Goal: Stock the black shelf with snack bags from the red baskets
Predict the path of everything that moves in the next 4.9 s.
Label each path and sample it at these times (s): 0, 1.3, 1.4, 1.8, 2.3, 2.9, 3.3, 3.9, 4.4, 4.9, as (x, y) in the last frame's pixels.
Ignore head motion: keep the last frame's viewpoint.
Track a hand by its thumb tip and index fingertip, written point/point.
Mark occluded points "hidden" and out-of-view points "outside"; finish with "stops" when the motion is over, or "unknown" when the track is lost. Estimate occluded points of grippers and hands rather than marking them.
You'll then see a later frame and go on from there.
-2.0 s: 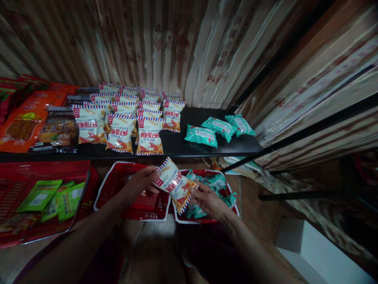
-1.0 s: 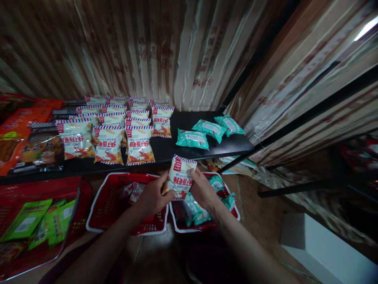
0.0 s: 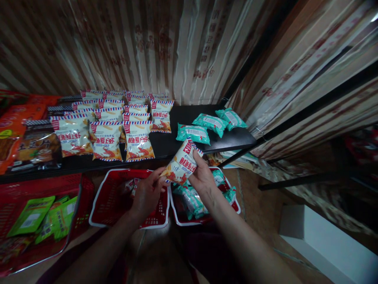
white shrimp snack bag with striped edges: (182, 163) (196, 146) (196, 145) (172, 151) (176, 166) (183, 167) (177, 155) (193, 147) (194, 142) (181, 126)
left hand: (165, 177)/(166, 168) (182, 174)/(188, 158) (185, 176)/(184, 155) (180, 168)/(170, 153) (176, 173)/(170, 157) (180, 180)/(179, 173) (175, 169)/(169, 157) (187, 181)/(184, 158) (180, 170)/(182, 151) (177, 159)/(176, 138)
right hand: (193, 149)/(189, 150) (192, 158)/(195, 150) (189, 163)/(194, 150) (179, 184)/(182, 160) (190, 163)/(183, 158) (187, 166)/(187, 160) (185, 168)/(194, 150) (190, 167)/(191, 151) (195, 155)/(196, 147) (185, 135)/(191, 127)

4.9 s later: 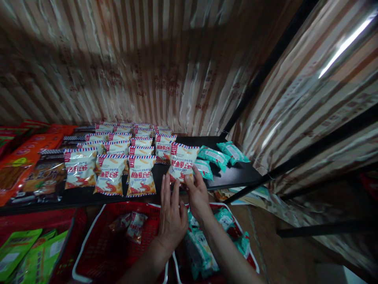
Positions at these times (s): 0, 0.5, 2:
white shrimp snack bag with striped edges: (182, 163) (170, 157) (166, 156)
left hand: (177, 199)/(176, 178) (172, 191)/(172, 171) (172, 190)/(171, 173)
right hand: (186, 175)/(191, 164) (176, 165)/(178, 157) (173, 164)/(174, 155)

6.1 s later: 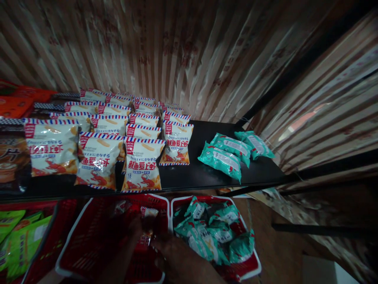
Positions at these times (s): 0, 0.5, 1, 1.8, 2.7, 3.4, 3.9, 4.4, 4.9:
white shrimp snack bag with striped edges: hidden hidden (140, 238) (162, 274) (144, 243) (168, 247) (168, 254) (168, 254) (170, 252)
right hand: (160, 264)/(149, 250) (162, 255)/(152, 242) (161, 254)/(163, 226) outside/(157, 264) (145, 268)/(143, 234) (171, 261)/(165, 240) (183, 226)/(177, 229) (185, 222)/(178, 228) (185, 218)/(178, 224)

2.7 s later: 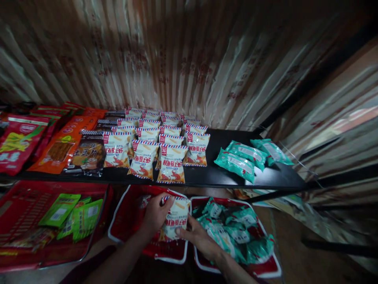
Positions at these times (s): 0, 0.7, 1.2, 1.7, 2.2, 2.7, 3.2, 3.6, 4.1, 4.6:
white shrimp snack bag with striped edges: (175, 219) (192, 224) (193, 229) (193, 228) (194, 228) (196, 229) (191, 224) (192, 220) (182, 215) (184, 215)
left hand: (173, 198)/(174, 202) (193, 224)/(189, 211) (194, 227)/(190, 214) (196, 232)/(191, 214) (195, 236)/(192, 221) (195, 240)/(194, 223) (192, 234)/(189, 221) (192, 226)/(190, 223) (181, 217)/(183, 219) (179, 213)/(183, 221)
right hand: (179, 231)/(173, 215) (196, 230)/(190, 221) (204, 210)/(199, 214) (205, 208)/(200, 213) (205, 206)/(199, 211) (207, 204)/(203, 212) (202, 218)/(196, 216) (200, 233)/(195, 216) (188, 241)/(190, 241) (188, 238)/(189, 234)

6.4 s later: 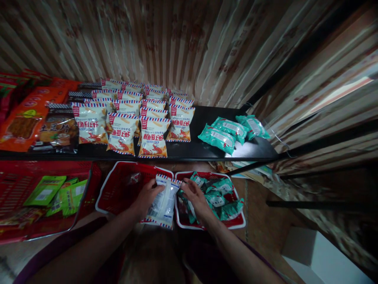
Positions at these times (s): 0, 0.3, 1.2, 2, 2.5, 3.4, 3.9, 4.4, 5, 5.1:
white shrimp snack bag with striped edges: (162, 202) (164, 211) (166, 209) (164, 186) (163, 184) (166, 191) (173, 206) (165, 200) (173, 197) (174, 201)
left hand: (165, 187)/(165, 184) (173, 197)/(171, 193) (174, 196)/(170, 198) (157, 179)/(156, 178) (156, 179)/(154, 177) (162, 184)/(160, 178) (172, 193)/(171, 188) (165, 190)/(162, 186) (167, 186)/(168, 185) (170, 189)/(170, 187)
right hand: (183, 183)/(183, 180) (175, 189)/(173, 188) (177, 183)/(178, 186) (170, 199)/(174, 202) (168, 202)/(171, 201) (188, 183)/(184, 183) (184, 182)/(184, 188) (171, 203)/(168, 191) (171, 203)/(171, 191) (171, 208)/(172, 196)

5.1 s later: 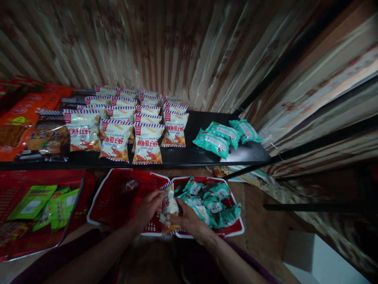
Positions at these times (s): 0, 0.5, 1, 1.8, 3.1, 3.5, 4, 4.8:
white shrimp snack bag with striped edges: (169, 209) (195, 199) (192, 142) (179, 136) (178, 136) stops
left hand: (165, 197)/(165, 194) (173, 211)/(180, 193) (185, 170)/(193, 153) (178, 166)/(183, 148) (178, 168)/(181, 149) (170, 168)/(174, 149) (163, 172)/(169, 154) (166, 171)/(173, 155)
right hand: (165, 216)/(167, 204) (206, 212)/(194, 192) (192, 154)/(192, 143) (182, 147)/(185, 137) (183, 149)/(191, 136) (187, 149)/(197, 139) (181, 149)/(189, 139) (182, 137)/(190, 127)

